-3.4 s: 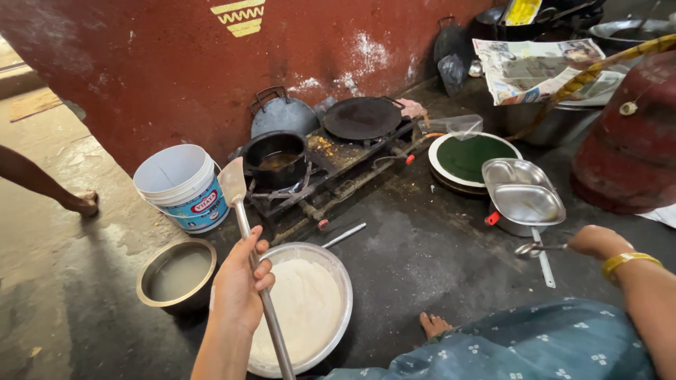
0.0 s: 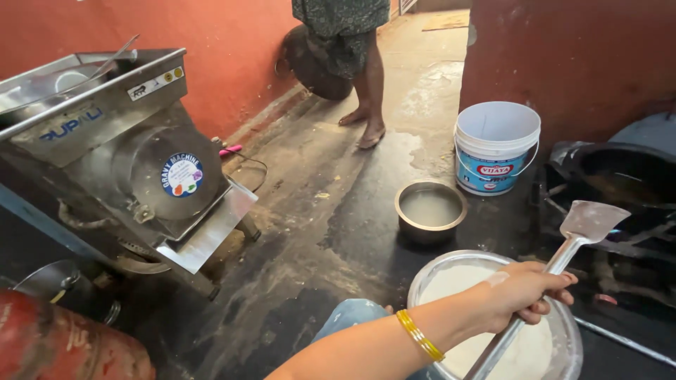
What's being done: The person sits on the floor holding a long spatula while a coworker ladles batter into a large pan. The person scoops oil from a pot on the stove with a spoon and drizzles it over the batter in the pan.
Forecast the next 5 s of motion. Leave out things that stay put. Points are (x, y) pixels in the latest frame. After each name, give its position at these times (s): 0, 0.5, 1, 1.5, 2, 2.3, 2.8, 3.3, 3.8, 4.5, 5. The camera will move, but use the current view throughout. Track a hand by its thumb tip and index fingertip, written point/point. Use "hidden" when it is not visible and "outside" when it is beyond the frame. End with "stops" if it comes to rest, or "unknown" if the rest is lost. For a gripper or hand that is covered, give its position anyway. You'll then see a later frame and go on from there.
long steel spatula: (539, 290) (589, 327) outside (602, 356) (654, 373) outside (618, 345) (597, 331) (646, 373) (597, 303) outside
left hand: (571, 278)/(573, 283) (598, 326)/(616, 329) outside (620, 333)/(614, 377) (657, 363)/(650, 368) (668, 314)/(666, 317) (604, 253)/(599, 261) (540, 224)/(539, 231) (570, 271)/(571, 273) (512, 211)/(514, 210) (541, 268)/(534, 264)

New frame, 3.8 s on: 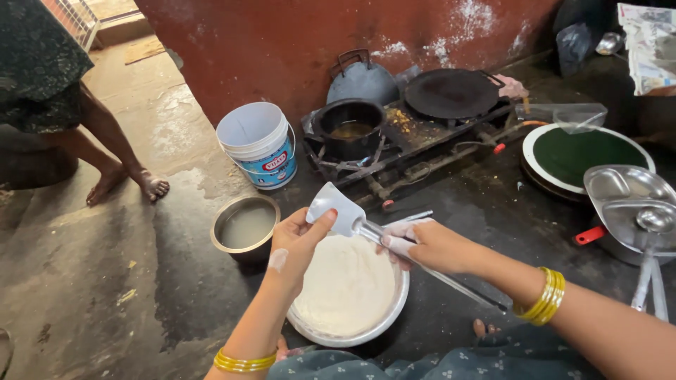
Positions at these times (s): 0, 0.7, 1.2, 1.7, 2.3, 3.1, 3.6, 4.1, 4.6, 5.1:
long steel spatula: (401, 245) (359, 222) (459, 251) (441, 232) (387, 219) (371, 214) (377, 219) (340, 207) (315, 205) (321, 223)
left hand: (331, 215)/(334, 214) (272, 197)/(274, 194) (321, 223)/(317, 221) (396, 261)/(399, 259) (365, 213)/(377, 223) (365, 209)/(379, 208) (352, 207)/(368, 204) (315, 201)/(325, 194) (309, 203)/(318, 202) (307, 207)/(312, 206)
right hand: (384, 239)/(381, 250) (424, 248)/(409, 249) (482, 247)/(473, 241) (461, 238)/(460, 228) (427, 234)/(417, 219) (396, 242)/(390, 230) (402, 245)/(391, 231) (407, 231)/(398, 212) (387, 231)/(376, 241) (384, 244)/(368, 231)

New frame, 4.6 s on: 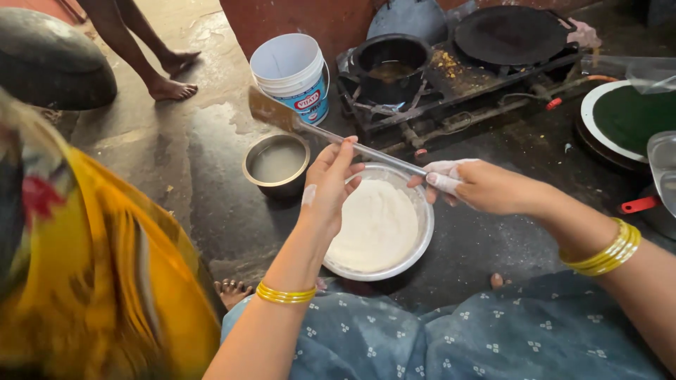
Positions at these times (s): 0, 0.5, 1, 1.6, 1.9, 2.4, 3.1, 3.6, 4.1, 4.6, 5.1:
long steel spatula: (354, 146) (358, 166) (358, 160) (355, 158) (355, 159) (353, 158) (332, 150) (271, 168) (288, 162) (272, 163) (249, 138)
left hand: (348, 142)/(357, 143) (345, 149)/(349, 149) (349, 148)/(357, 150) (345, 146)/(354, 146) (348, 147)/(354, 146) (347, 147)/(353, 144) (320, 140)/(329, 135) (267, 161)/(272, 153) (285, 155)/(295, 148) (291, 162)/(294, 153) (307, 151)/(309, 140)
right hand: (428, 179)/(414, 190) (423, 193)/(405, 179) (433, 191)/(419, 193) (430, 192)/(412, 174) (429, 192)/(412, 173) (429, 182)/(412, 174) (432, 185)/(421, 152) (401, 192)/(393, 148) (356, 176)/(351, 168) (342, 162)/(341, 160) (327, 144)/(333, 147)

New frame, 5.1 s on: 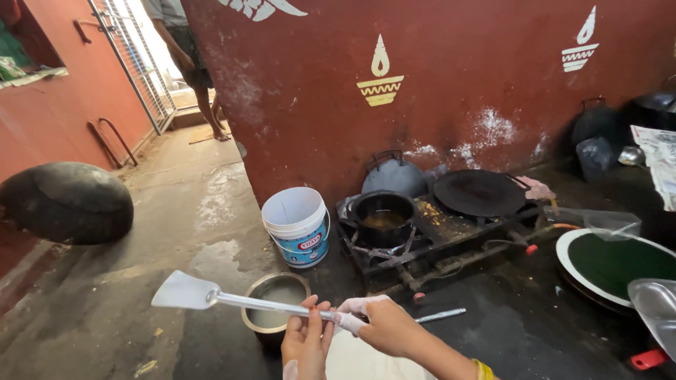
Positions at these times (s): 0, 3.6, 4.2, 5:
long steel spatula: (259, 304) hidden outside hidden
left hand: (311, 313)/(312, 300) outside outside unknown
right hand: (336, 318)/(340, 318) (396, 357)/(384, 353) (403, 355)/(380, 338) outside

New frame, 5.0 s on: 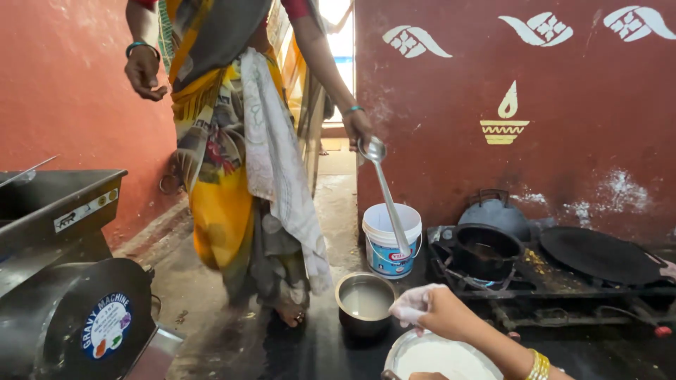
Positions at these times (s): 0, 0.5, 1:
small steel ladle: (387, 197) (411, 236) (476, 305)
right hand: (402, 310)/(395, 307) (425, 285)/(416, 277) (521, 350)/(520, 360)

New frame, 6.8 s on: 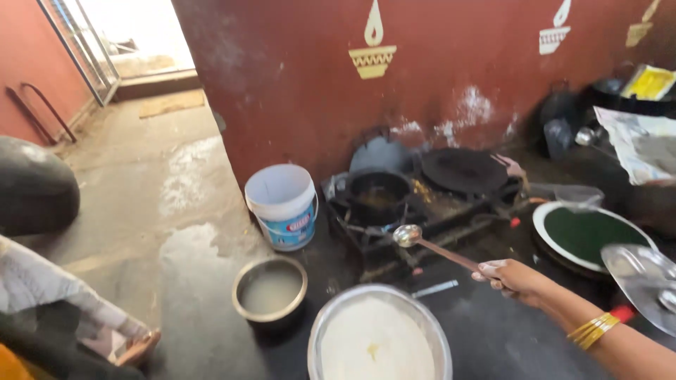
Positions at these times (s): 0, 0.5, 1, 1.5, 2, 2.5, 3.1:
long steel spatula: hidden hidden hidden (357, 374) (347, 283) (361, 256) (364, 259)
small steel ladle: (454, 258) (410, 196) (464, 188) (449, 317) (440, 294) (437, 298) (435, 300)
right hand: (482, 266)/(474, 273) (429, 206)/(434, 205) (475, 203)/(468, 208) (494, 339)/(481, 321) (484, 318)/(461, 300) (476, 307)/(455, 297) (470, 310)/(450, 299)

